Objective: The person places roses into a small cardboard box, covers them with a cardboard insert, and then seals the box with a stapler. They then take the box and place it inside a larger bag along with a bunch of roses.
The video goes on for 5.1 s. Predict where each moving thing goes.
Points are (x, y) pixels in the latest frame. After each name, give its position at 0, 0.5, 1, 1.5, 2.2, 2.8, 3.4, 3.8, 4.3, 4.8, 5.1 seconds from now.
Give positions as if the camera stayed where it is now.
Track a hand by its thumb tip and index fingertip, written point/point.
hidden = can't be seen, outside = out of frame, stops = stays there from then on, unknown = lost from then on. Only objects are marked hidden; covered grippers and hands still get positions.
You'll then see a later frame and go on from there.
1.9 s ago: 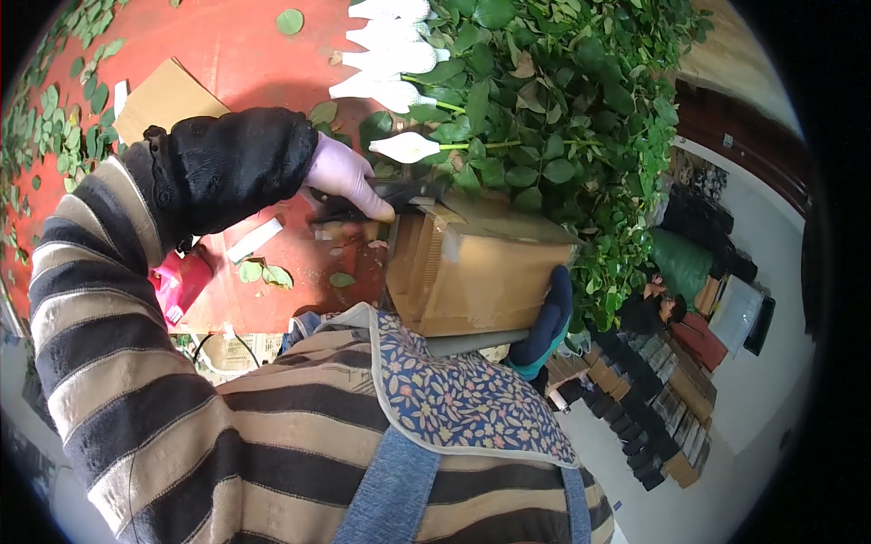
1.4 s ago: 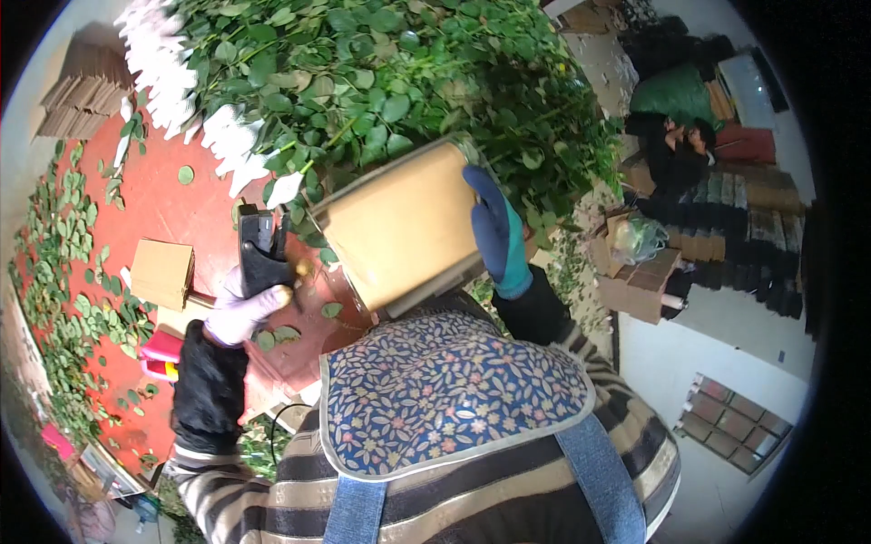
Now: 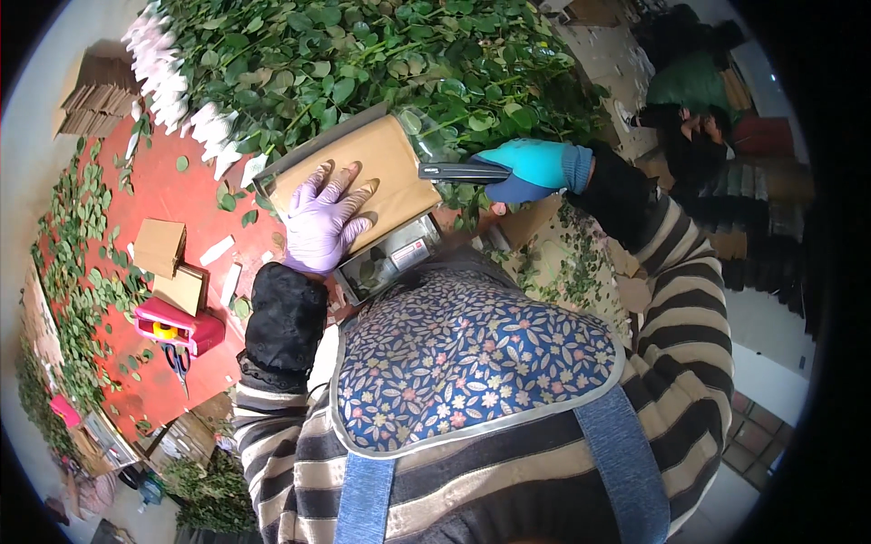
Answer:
rose bouquet wrapped in brown cardboard: (367, 184) (362, 192) (318, 223) stops
black stapler: (463, 173) (452, 180) (484, 141) (307, 225) (287, 249) (273, 307) stops
strip of clear tape: hidden hidden hidden hidden hidden hidden (206, 366) (252, 354) (270, 336) (291, 307) (374, 155)
left hand: (371, 219)/(372, 183) (365, 236)/(365, 195) (381, 234)/(366, 181) (309, 208)/(307, 202) (286, 225)/(280, 224) (237, 294)/(224, 308) (220, 367)/(227, 360) (296, 370)/(302, 363) (311, 351)/(318, 353) (338, 346)/(348, 341) (393, 213)/(404, 210)
right hand: (493, 191)/(480, 177) (479, 199)/(472, 189) (483, 176)/(482, 174) (417, 144)/(376, 134) (429, 166)/(406, 150) (448, 259)/(395, 237) (338, 419)/(309, 408) (205, 326)/(218, 324) (216, 313)/(220, 318) (246, 247)/(226, 244) (338, 75)/(325, 88)

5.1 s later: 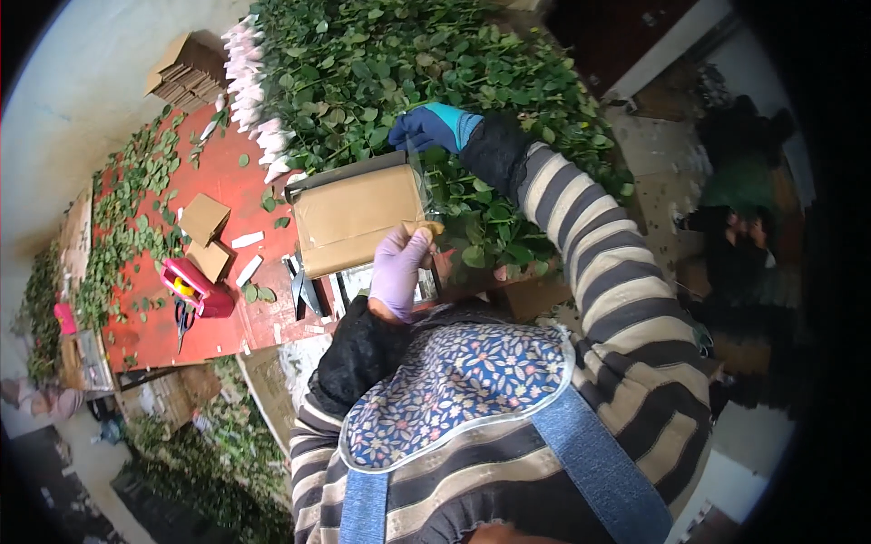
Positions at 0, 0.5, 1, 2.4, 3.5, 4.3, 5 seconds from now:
strip of clear tape: (419, 188) (419, 233) (427, 224) (428, 231) hidden hidden hidden
strip of clear tape: hidden hidden hidden hidden (224, 283) (275, 333) (433, 184)
left hand: (424, 229)/(433, 230) (447, 263)/(452, 265) (445, 248)/(454, 249) (445, 260)/(447, 256) (215, 277)/(225, 280) (307, 350)/(311, 351) (400, 219)/(388, 212)
right hand: (404, 122)/(392, 130) (396, 188)/(392, 182) (485, 256)/(468, 259) (477, 271)/(471, 261) (353, 357)/(347, 344) (232, 300)/(241, 309) (486, 146)/(480, 144)

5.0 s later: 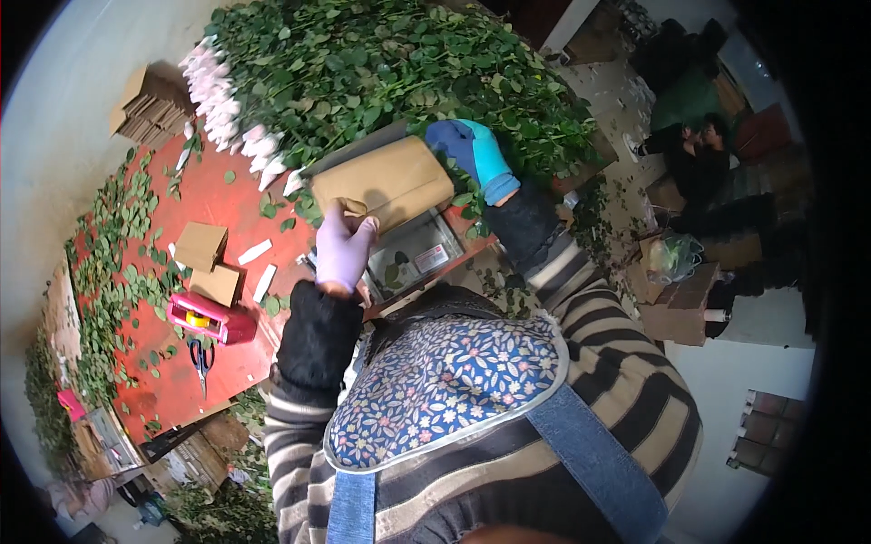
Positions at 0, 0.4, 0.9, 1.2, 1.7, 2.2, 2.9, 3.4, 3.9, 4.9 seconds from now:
rose bouquet wrapped in brown cardboard: (389, 184) (389, 184) (389, 184) (389, 184) (389, 184) (389, 184) (389, 184) (389, 184) (389, 184) (407, 196)
strip of clear tape: (392, 180) (367, 193) (363, 202) (358, 201) (363, 202) hidden hidden hidden hidden hidden
left hand: (370, 221)/(357, 217) (356, 246)/(335, 239) (355, 256)/(333, 249) (349, 257)/(326, 254) (311, 253)/(299, 259) (394, 183)/(389, 163) (402, 180)/(392, 156) (414, 176)/(401, 164) (276, 258)/(266, 256) (360, 209)/(354, 195)
right hand: (432, 131)/(425, 131) (398, 149)/(397, 140) (395, 163)/(404, 161) (395, 161)/(397, 143) (434, 163)/(420, 140) (425, 163)/(400, 116) (409, 138)/(413, 130) (410, 117)/(415, 101) (474, 258)/(457, 255) (432, 216)/(423, 204)

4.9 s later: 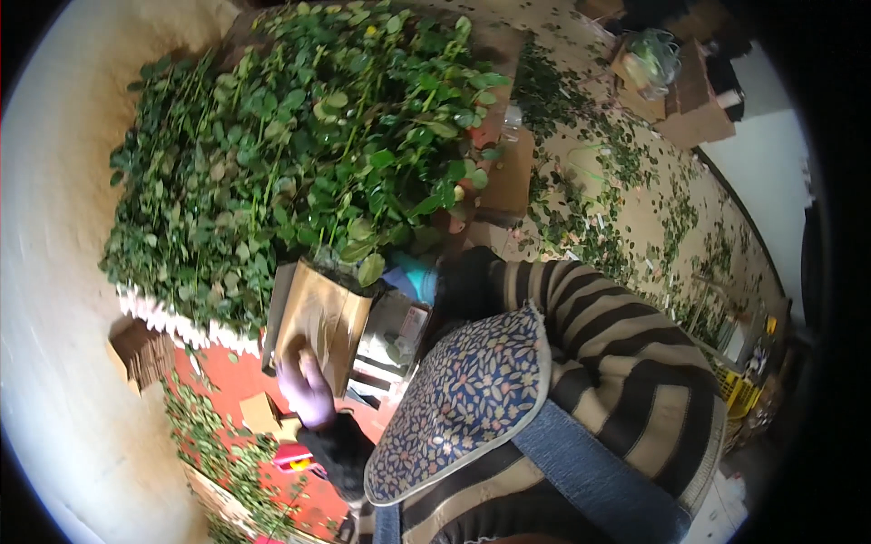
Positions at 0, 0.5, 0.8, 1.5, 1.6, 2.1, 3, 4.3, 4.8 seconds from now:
rose bouquet wrapped in brown cardboard: (324, 321) (310, 330) (303, 295) (376, 354) (385, 368) (542, 494) (696, 423) (775, 298) hidden
left hand: (309, 347)/(300, 332) (293, 390)/(287, 370) (291, 406)/(285, 389) (492, 385)/(494, 378) (484, 412)/(480, 403) (561, 532)/(546, 519) (599, 245)/(588, 241) (653, 325)/(648, 336) (617, 355)/(613, 364)
right hand: (387, 253)/(370, 251) (369, 244)/(352, 229) (365, 205)/(346, 187) (331, 299)/(319, 298) (328, 326)/(317, 327) (441, 495)/(437, 500) (684, 434)/(690, 428) (747, 242)/(740, 241) (711, 249)/(704, 250)

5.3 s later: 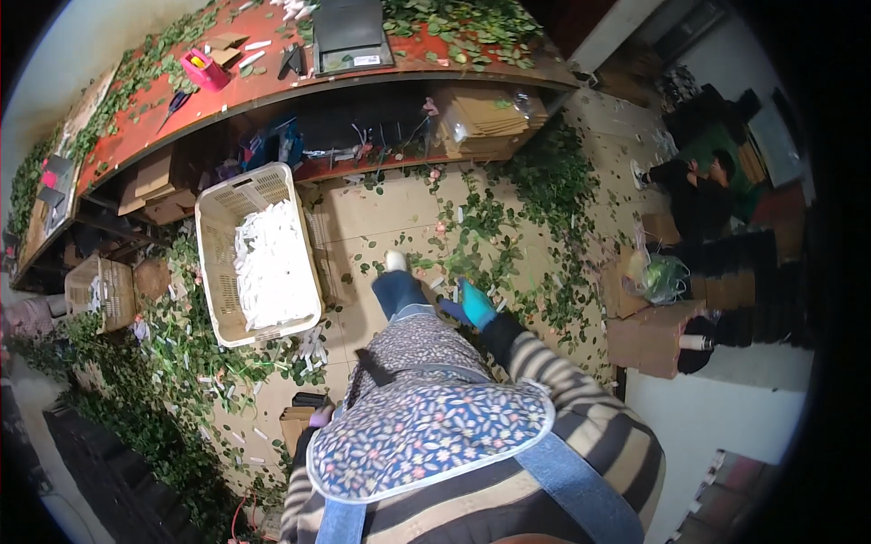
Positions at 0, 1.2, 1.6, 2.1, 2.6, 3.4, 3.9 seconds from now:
black wrapping sheet with clear film: hidden hidden (365, 194) (404, 137) (364, 13) (363, 60) (366, 69)
small brown cardboard insert: (226, 41) (226, 41) (226, 41) (226, 41) (226, 41) (226, 41) (230, 66)
left hand: (341, 402)/(345, 409) (338, 360)/(342, 363) (332, 255)/(324, 240) (333, 183)/(348, 153) (325, 37)/(334, 41) (331, 66)/(334, 74) (231, 63)/(209, 73)
right hand: (456, 297)/(464, 280) (400, 133)/(399, 131) (328, 289)/(325, 268) (418, 157)/(433, 139) (365, 23)/(358, 19) (366, 70)/(348, 54) (366, 74)/(354, 57)

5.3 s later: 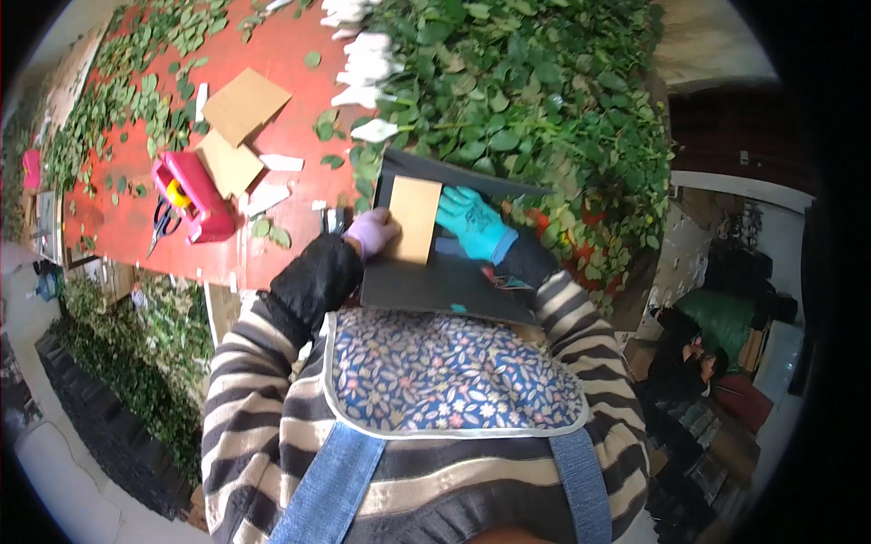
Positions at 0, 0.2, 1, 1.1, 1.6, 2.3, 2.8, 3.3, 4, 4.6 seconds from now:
black wrapping sheet with clear film: (446, 252) (444, 257) (457, 253) (455, 252) (461, 262) (455, 265) (461, 270) stops
small brown cardboard insert: (412, 219) (407, 222) (418, 230) (417, 236) (421, 241) (422, 246) (412, 237) stops
leafy roses with white sleeved buds: (406, 131) (406, 131) (406, 131) (429, 131) (472, 55) (436, 66) (434, 67) (556, 8) (452, 56) (541, 52)
single rose with white sleeved bud: hidden hidden hidden hidden hidden hidden hidden hidden (418, 103) (433, 61)
left hand: (400, 229)/(392, 228) (393, 229)/(384, 223) (404, 227)/(398, 215) (405, 228)/(398, 217) (413, 232)/(406, 218) (414, 235)/(404, 226) (346, 211)/(365, 205) (410, 76)/(406, 29) (417, 104)/(420, 83) (410, 45)/(419, 44)
right hand: (442, 242)/(432, 210) (431, 246)/(424, 220) (451, 139)/(443, 119) (457, 134)/(450, 119) (509, 72)/(493, 51) (467, 80)/(456, 60) (477, 79)/(460, 60) (564, 24)/(555, 13) (478, 69)/(468, 62) (557, 69)/(542, 58)

